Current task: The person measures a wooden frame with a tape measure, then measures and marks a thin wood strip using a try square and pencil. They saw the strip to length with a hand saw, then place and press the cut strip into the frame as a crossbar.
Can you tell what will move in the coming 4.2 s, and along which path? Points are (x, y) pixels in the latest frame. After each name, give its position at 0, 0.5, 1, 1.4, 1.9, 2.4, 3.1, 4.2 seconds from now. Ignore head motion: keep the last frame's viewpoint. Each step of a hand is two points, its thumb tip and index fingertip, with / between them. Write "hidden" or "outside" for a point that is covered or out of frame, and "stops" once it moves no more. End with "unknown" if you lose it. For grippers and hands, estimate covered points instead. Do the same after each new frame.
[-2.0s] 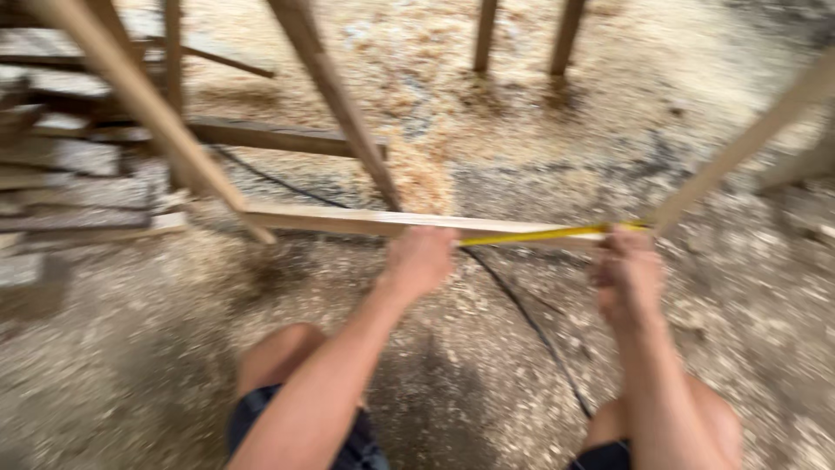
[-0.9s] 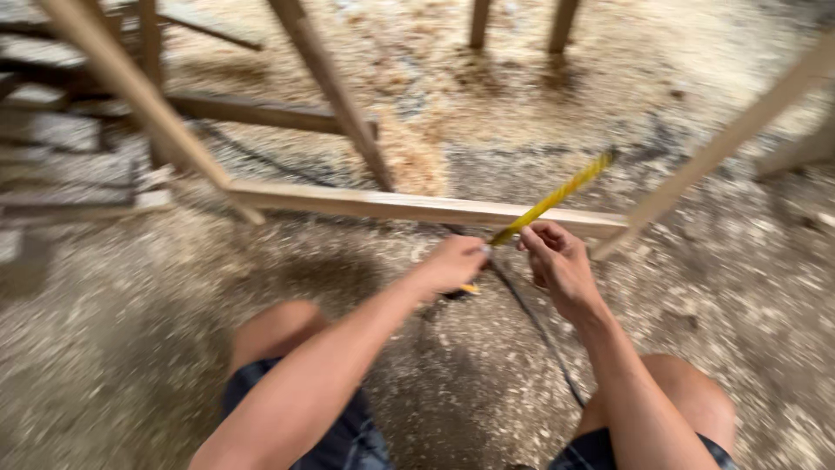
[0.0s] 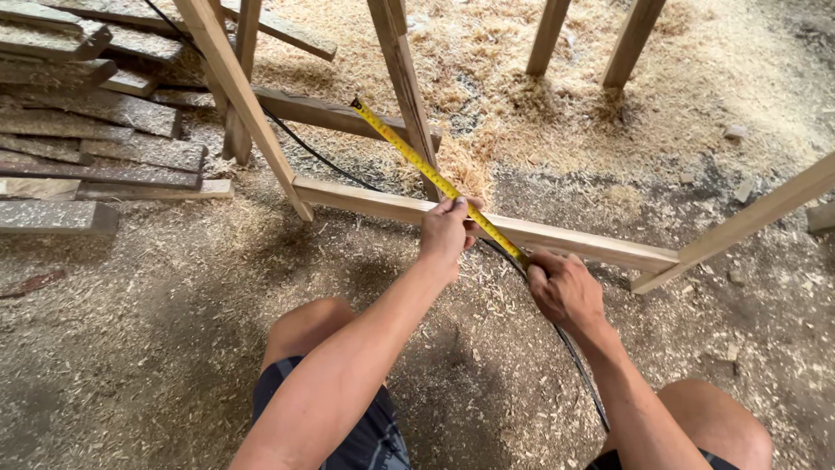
yellow tape measure: (535, 268) (568, 272) (586, 276) (588, 273) (555, 260) (554, 263) (564, 272) (432, 218)
left hand: (462, 202)/(480, 208) (455, 208)/(473, 210) (434, 200)/(446, 205) (388, 213)/(392, 210) (375, 208)/(381, 209) (382, 211)/(387, 211) (410, 201)/(414, 203) (440, 219)/(436, 229)
right hand: (538, 263)/(529, 263) (560, 267)/(559, 269) (584, 272)/(579, 271) (581, 273)/(577, 269) (550, 258)/(552, 261) (554, 262)/(556, 265) (552, 270)/(554, 264) (617, 253)/(610, 259)

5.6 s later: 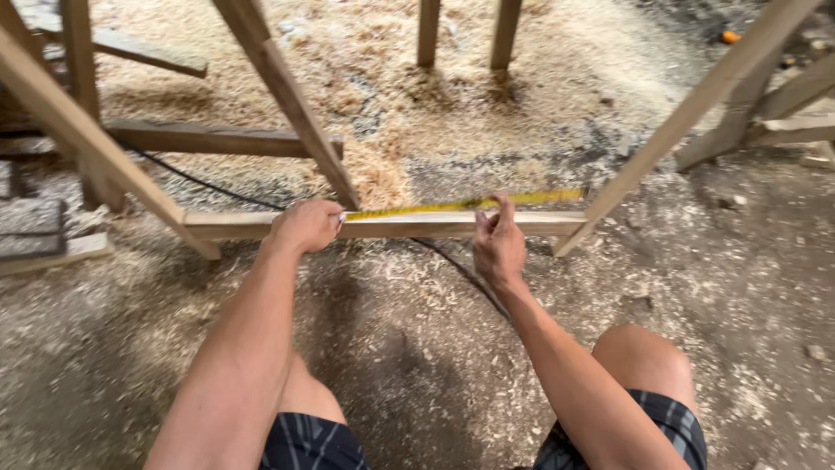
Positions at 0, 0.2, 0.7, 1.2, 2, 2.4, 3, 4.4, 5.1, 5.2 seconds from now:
yellow tape measure: (326, 221) (337, 226) (343, 222) (354, 223) (358, 218) (363, 220) (362, 218) outside outside outside
left hand: (336, 218)/(338, 219) (346, 223)/(349, 226) (351, 231)/(349, 231) (360, 224)/(353, 224) (366, 224)/(358, 230) (368, 223)/(362, 228) (371, 225)/(365, 226) outside outside outside
right hand: (469, 222)/(478, 212) (500, 216)/(499, 213) (503, 219)/(499, 217) (503, 221)/(509, 206) (439, 221)/(435, 217) (428, 216)/(426, 219) (475, 216)/(475, 224) outside outside outside

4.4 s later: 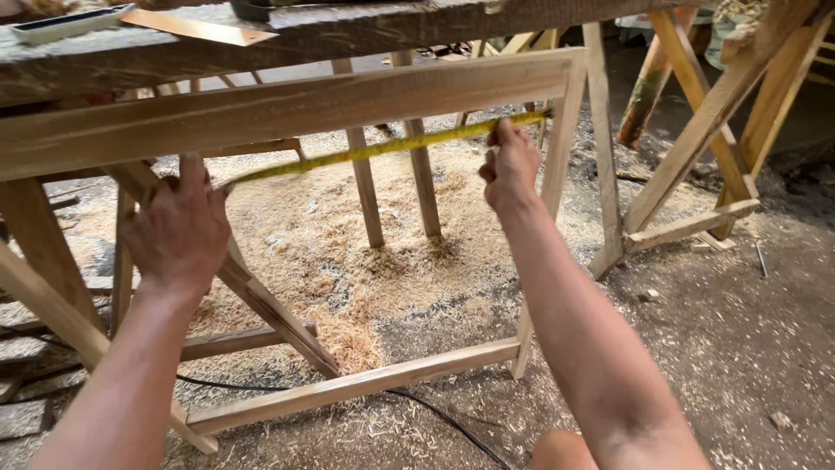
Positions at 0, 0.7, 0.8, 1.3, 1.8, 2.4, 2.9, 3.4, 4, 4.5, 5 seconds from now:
yellow tape measure: (202, 198) (248, 148) (248, 148) (250, 144) (256, 144) (256, 144) (250, 145) (253, 144) (257, 187) (269, 139) (268, 139)
left hand: (226, 190)/(196, 166) (253, 144)/(211, 85) (246, 151)/(214, 83) (248, 148)/(219, 75) (252, 145)/(227, 78) (259, 145)/(227, 81) (250, 148)/(221, 84) (249, 146)/(226, 76) (275, 177)/(271, 182) (289, 135)/(270, 155) (289, 135)/(273, 144)
right hand: (506, 121)/(497, 134) (532, 100)/(522, 110) (533, 98)/(523, 110) (456, 115)/(440, 108) (347, 113)/(347, 115) (353, 112)/(356, 120) (423, 126)/(423, 104) (469, 115)/(463, 131) (503, 103)/(492, 120) (515, 95)/(506, 100) (512, 93)/(505, 106)

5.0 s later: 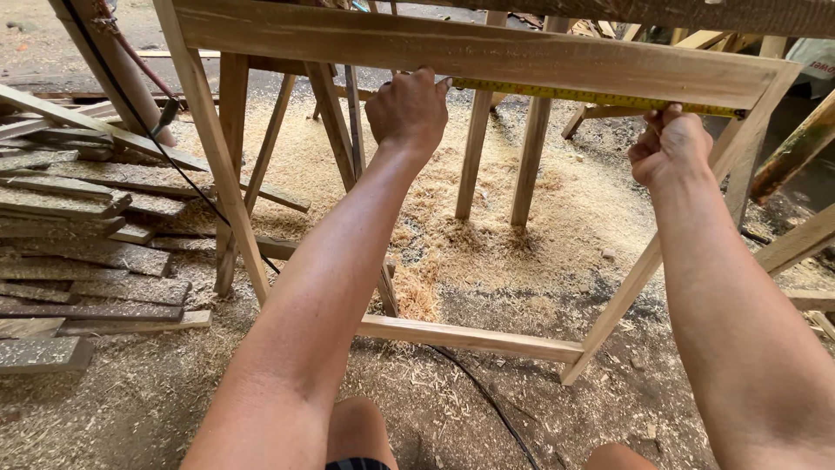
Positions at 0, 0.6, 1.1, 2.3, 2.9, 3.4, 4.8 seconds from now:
yellow tape measure: (423, 85) (434, 99) (478, 225) (439, 31) outside hidden outside
orange try square with black handle: outside outside outside outside outside (643, 59) (506, 74)
left hand: (446, 86)/(427, 90) (455, 102)/(440, 113) (509, 179)/(492, 184) (486, 10)/outside outside outside (492, 59)/(458, 20)
right hand: (673, 100)/(662, 111) (672, 110)/(648, 122) (608, 108)/(596, 104) outside outside/(488, 7) (568, 177)/(555, 190) (519, 197)/(520, 179)

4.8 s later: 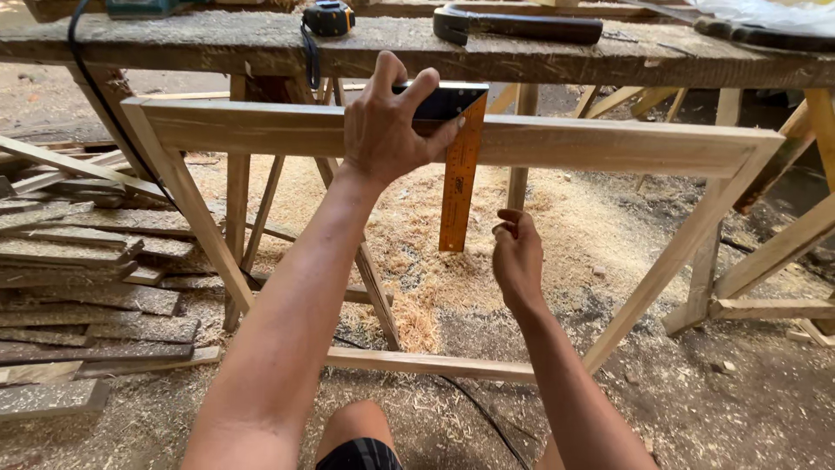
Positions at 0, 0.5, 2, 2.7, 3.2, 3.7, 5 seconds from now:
orange try square with black handle: (463, 150) (468, 151) (469, 158) (484, 139) (505, 283) (438, 378) (445, 399)
short orange pencil: hidden (502, 193) (487, 182) (496, 266) (501, 311) hidden (451, 365)
left hand: (463, 117)/(432, 86) (463, 130)/(438, 81) (467, 123)/(436, 87) (459, 121)/(423, 46) (456, 274)/(436, 226) (425, 346)/(421, 318) (433, 355)/(431, 338)
right hand: (500, 229)/(501, 212) (501, 203)/(495, 188) (491, 181)/(490, 188) (495, 198)/(487, 206) (502, 314)/(501, 317) (441, 390)/(441, 396) (450, 364)/(451, 370)

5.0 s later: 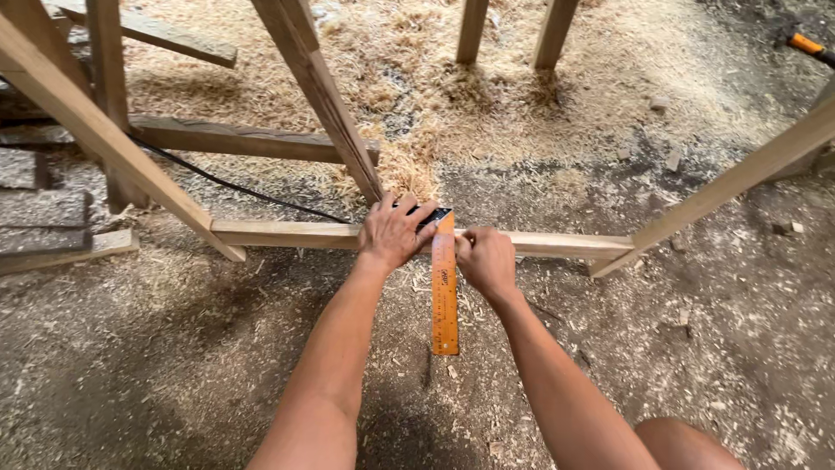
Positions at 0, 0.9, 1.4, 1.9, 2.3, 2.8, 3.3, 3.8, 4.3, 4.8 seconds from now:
orange try square with black handle: (445, 265) (444, 266) (431, 252) (437, 266) (474, 229) (519, 196) stops
short orange pencil: (461, 239) (474, 269) (482, 287) (473, 270) (465, 255) (505, 233) (506, 232) (511, 233) stops
left hand: (436, 226)/(432, 201) (438, 222)/(436, 200) (433, 223)/(421, 198) (417, 220)/(407, 212) (451, 191)/(439, 185) (433, 163)/(425, 146) (433, 167)/(427, 158) (438, 166)/(433, 157) stops
right hand: (460, 238)/(461, 244) (455, 230)/(464, 233) (487, 280)/(495, 287) (475, 273)/(481, 278) (471, 263)/(469, 268) (511, 238)/(505, 243) (513, 239)/(508, 243) (520, 239)/(513, 247) (518, 237)/(512, 244) (522, 236)/(518, 241)

